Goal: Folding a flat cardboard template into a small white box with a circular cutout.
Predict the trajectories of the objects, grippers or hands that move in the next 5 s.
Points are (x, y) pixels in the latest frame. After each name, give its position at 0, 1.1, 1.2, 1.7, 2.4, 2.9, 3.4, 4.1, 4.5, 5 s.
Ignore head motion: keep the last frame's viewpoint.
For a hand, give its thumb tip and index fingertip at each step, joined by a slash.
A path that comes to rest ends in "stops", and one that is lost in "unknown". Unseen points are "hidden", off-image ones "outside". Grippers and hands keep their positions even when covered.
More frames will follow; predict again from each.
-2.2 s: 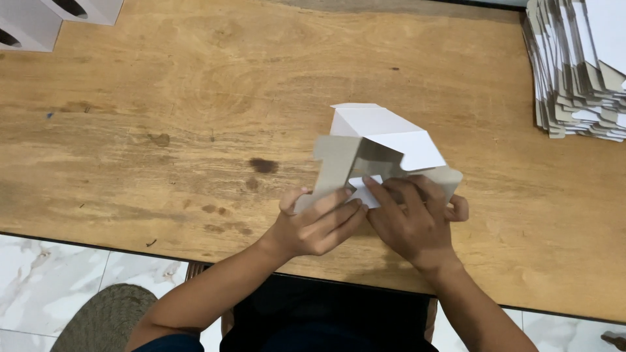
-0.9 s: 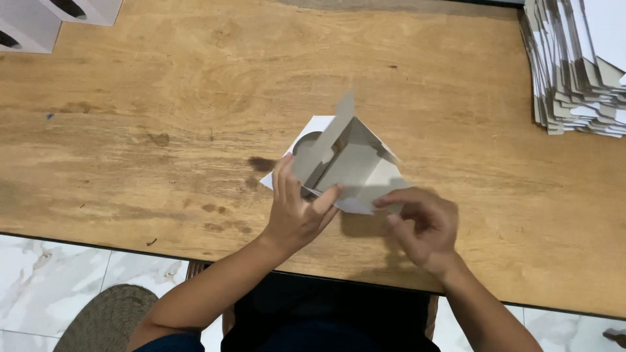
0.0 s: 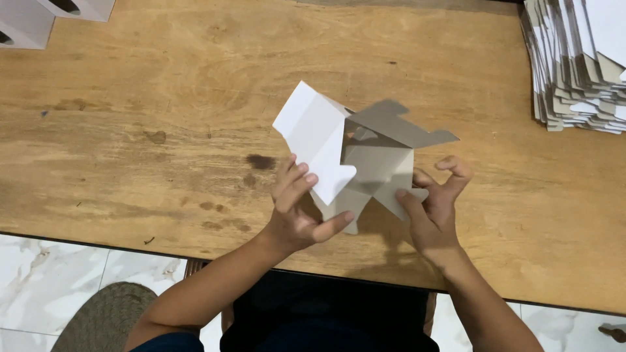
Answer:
white cardboard box with circular cutout: (354, 156) (382, 142) (384, 135) (356, 148) (368, 148) (369, 146) (366, 147) (359, 165) (353, 170) (352, 169)
left hand: (352, 212)/(309, 186) (345, 217)/(355, 225) (340, 221)/(362, 221) (342, 194)/(352, 193) (347, 196)/(359, 195) (351, 205)/(314, 198) (341, 220)/(314, 202) (315, 217)/(323, 171) (323, 181)/(309, 181) (325, 198)/(326, 177)
right hand: (404, 186)/(403, 185) (412, 180)/(421, 173) (413, 182)/(423, 170) (388, 190)/(395, 181) (363, 206)/(373, 184) (390, 188)/(393, 190) (408, 191)/(394, 193) (370, 224)/(400, 197) (395, 212)/(397, 160) (387, 223)/(393, 190)

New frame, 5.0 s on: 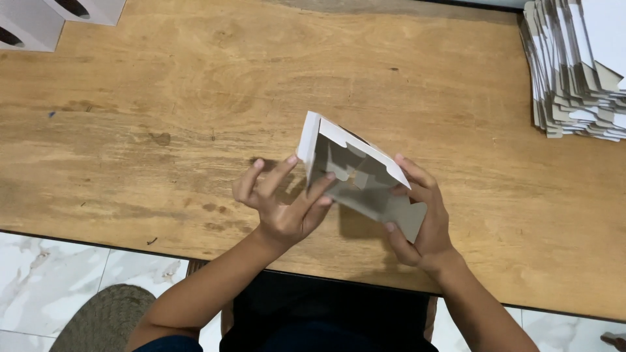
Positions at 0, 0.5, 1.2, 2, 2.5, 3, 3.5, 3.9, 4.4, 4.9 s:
white cardboard box with circular cutout: (354, 171) (358, 175) (351, 176) (355, 173) (390, 215) (360, 213) (353, 193) (339, 186) (324, 177) (364, 177)
left hand: (328, 200)/(329, 179) (347, 202)/(336, 182) (345, 195)/(334, 187) (346, 216)/(266, 228) (354, 263)/(363, 234) (353, 265)/(342, 201) (380, 249)/(374, 267) (364, 213)/(343, 216) (349, 213)/(334, 198) (360, 213)/(343, 193)
right hand: (388, 225)/(395, 192) (391, 212)/(416, 190) (380, 198)/(389, 199) (393, 206)/(386, 200) (398, 216)/(430, 192) (447, 233)/(394, 204) (473, 273)/(408, 215) (392, 254)/(399, 193) (369, 207)/(372, 205) (420, 190)/(408, 191)

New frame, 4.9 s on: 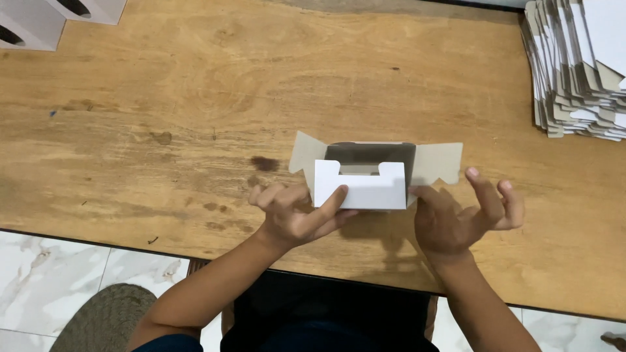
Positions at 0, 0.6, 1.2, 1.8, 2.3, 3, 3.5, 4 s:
white cardboard box with circular cutout: (364, 176) (365, 176) (365, 171) (364, 174) (351, 184) (355, 177) (364, 178) (356, 158)
left hand: (360, 213)/(343, 193) (354, 209)/(345, 192) (346, 198)/(352, 197) (346, 199)/(354, 201) (327, 206)/(328, 212) (348, 220)/(301, 207) (362, 220)/(311, 170) (341, 183)/(317, 196)
right hand: (420, 190)/(408, 191) (395, 211)/(403, 190) (389, 193)/(379, 193) (380, 197)/(372, 206) (365, 222)/(388, 187) (391, 213)/(409, 220) (402, 194)/(439, 178) (386, 204)/(405, 202)

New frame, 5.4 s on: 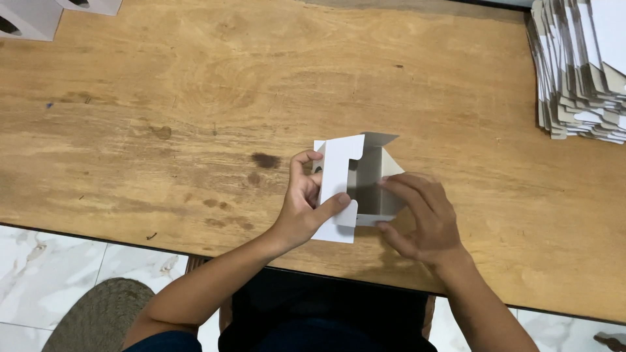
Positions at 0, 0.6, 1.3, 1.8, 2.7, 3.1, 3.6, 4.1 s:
white cardboard box with circular cutout: (356, 186) (363, 191) (361, 195) (363, 198) (363, 200) (367, 205) (363, 208) (361, 209)
left hand: (347, 197)/(322, 157) (352, 205)/(333, 167) (357, 212)/(337, 149) (355, 207)/(343, 152) (354, 208)/(346, 155) (361, 220)/(353, 159) (357, 201)/(350, 152) (353, 201)/(338, 150)
right hand: (373, 221)/(382, 183) (431, 230)/(385, 171) (380, 206)/(388, 212) (376, 206)/(396, 219) (375, 207)/(390, 215) (396, 196)/(421, 188) (391, 195)/(390, 191) (383, 200)/(389, 194)

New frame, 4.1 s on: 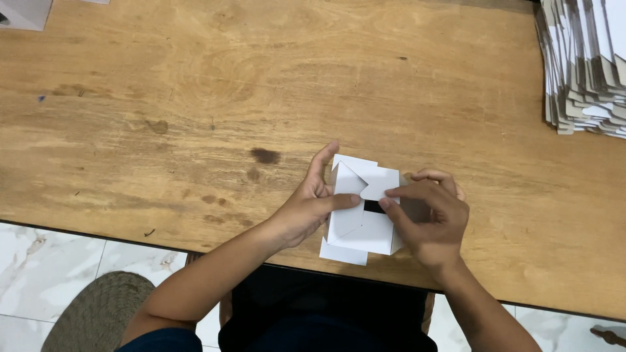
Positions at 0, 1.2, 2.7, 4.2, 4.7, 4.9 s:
white cardboard box with circular cutout: (363, 207) (366, 208) (365, 207) (362, 198) stops
left hand: (355, 199)/(339, 146) (354, 195)/(354, 164) (357, 201)/(356, 154) (354, 195)/(341, 145) (355, 196)/(335, 139) (354, 195)/(336, 139)
right hand: (386, 198)/(391, 191) (388, 199)/(415, 187) (393, 195)/(401, 185) (392, 193)/(391, 185) (392, 205)/(433, 173) (393, 204)/(412, 170)

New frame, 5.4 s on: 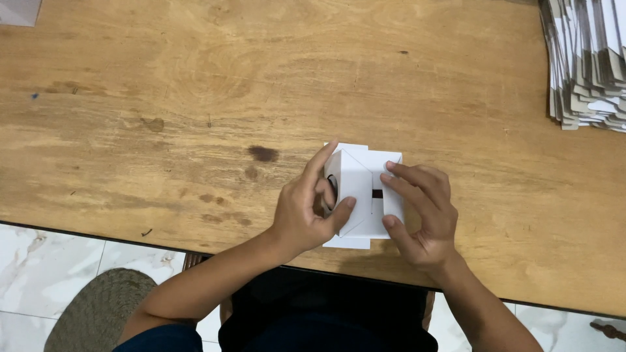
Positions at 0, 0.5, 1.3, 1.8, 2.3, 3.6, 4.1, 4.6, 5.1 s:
left hand: (354, 203)/(334, 145) (359, 236)/(374, 176) (355, 236)/(370, 194) (354, 235)/(373, 191) (355, 237)/(372, 190) (355, 238)/(361, 182) stops
right hand: (389, 217)/(382, 176) (375, 218)/(378, 187) (380, 218)/(383, 193) (393, 215)/(392, 188) (387, 221)/(381, 194) (381, 220)/(381, 196) (378, 223)/(379, 197) (377, 222)/(376, 195) (378, 221)/(377, 192)

